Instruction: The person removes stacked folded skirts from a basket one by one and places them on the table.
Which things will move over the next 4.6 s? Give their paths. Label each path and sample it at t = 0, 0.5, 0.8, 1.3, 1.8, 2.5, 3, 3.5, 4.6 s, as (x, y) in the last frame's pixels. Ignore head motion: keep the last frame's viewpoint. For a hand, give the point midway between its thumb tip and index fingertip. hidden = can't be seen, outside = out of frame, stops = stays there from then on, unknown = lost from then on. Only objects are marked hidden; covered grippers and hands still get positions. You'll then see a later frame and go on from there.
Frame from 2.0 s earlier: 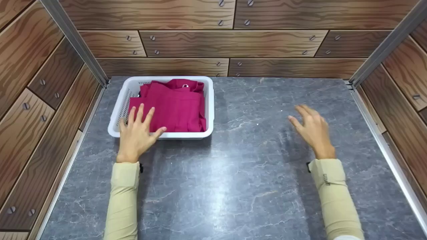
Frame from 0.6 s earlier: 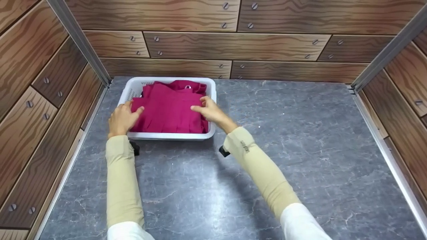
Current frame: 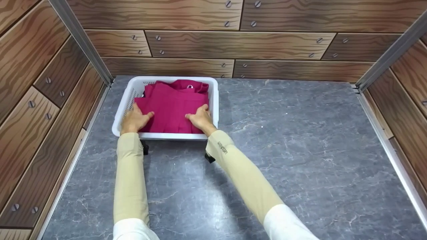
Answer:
folded magenta skirt: (173, 108) (174, 108) (173, 108) (173, 108) (173, 108) (173, 107) (178, 100) (195, 94) (240, 89)
left hand: (153, 112) (156, 114) (156, 113) (157, 112) (162, 113) (162, 111) (166, 104) (182, 100) (225, 97)
right hand: (202, 114) (202, 115) (203, 114) (203, 111) (196, 110) (195, 113) (204, 104) (222, 99) (264, 98)

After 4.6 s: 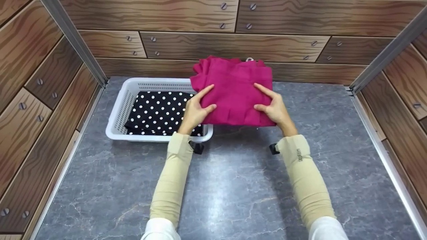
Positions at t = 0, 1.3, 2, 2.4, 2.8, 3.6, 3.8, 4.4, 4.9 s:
folded magenta skirt: (235, 92) (249, 107) stops
left hand: (220, 100) (237, 116) unknown
right hand: (259, 100) (278, 117) (280, 117) (271, 102) (238, 98) (210, 103) (205, 104) (196, 113) (197, 118)

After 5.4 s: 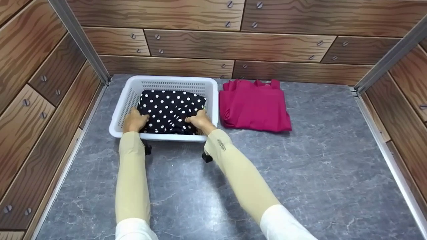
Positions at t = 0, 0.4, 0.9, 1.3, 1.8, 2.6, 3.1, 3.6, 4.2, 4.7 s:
folded black polka-dot skirt: (171, 113) (171, 112) (172, 112) (171, 111) (170, 110) (172, 112) (170, 105) (178, 99) (204, 103) (228, 112)
left hand: (152, 117) (154, 113) (157, 117) (152, 110) (151, 111) (156, 112) (155, 110) (161, 103) (184, 108) (206, 116)
right hand: (200, 119) (200, 117) (201, 119) (201, 116) (201, 111) (196, 118) (199, 111) (209, 105) (235, 111) (258, 123)

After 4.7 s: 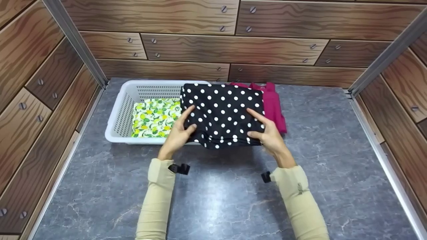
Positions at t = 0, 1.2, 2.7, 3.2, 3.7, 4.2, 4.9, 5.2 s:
folded black polka-dot skirt: (223, 115) (252, 149) (254, 146) stops
left hand: (202, 119) (234, 149) (226, 149) (226, 150) (195, 129) (175, 122) (161, 118) (157, 116)
right hand: (253, 125) (280, 158) (289, 148) (281, 132) (252, 117) (237, 112) (216, 108) (206, 111)

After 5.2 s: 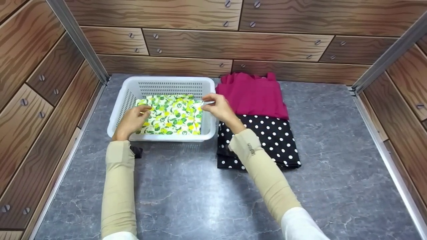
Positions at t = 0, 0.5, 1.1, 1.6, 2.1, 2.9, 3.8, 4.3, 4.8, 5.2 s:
folded lemon-print skirt: (169, 116) (169, 116) (168, 116) (169, 115) (170, 116) (169, 116) (175, 99) (188, 100) (207, 99) (223, 100)
left hand: (159, 113) (157, 110) (151, 111) (153, 114) (155, 116) (159, 116) (163, 102) (177, 103) (193, 104) (205, 105)
right hand: (209, 108) (199, 110) (199, 112) (198, 117) (192, 121) (194, 119) (209, 105) (223, 105) (241, 105) (257, 108)

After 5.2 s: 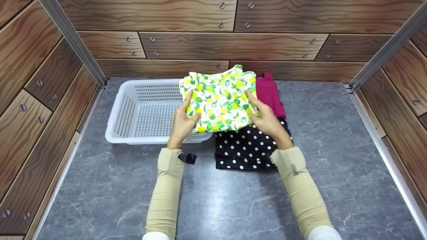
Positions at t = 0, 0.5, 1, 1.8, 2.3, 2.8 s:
folded lemon-print skirt: (220, 101) (243, 106) (267, 114) (303, 125) (319, 133) (323, 141)
left hand: (202, 106) (221, 110) (244, 119) (279, 129) (294, 135) (307, 152)
right hand: (254, 107) (276, 114) (300, 120) (336, 131) (354, 138) (353, 144)

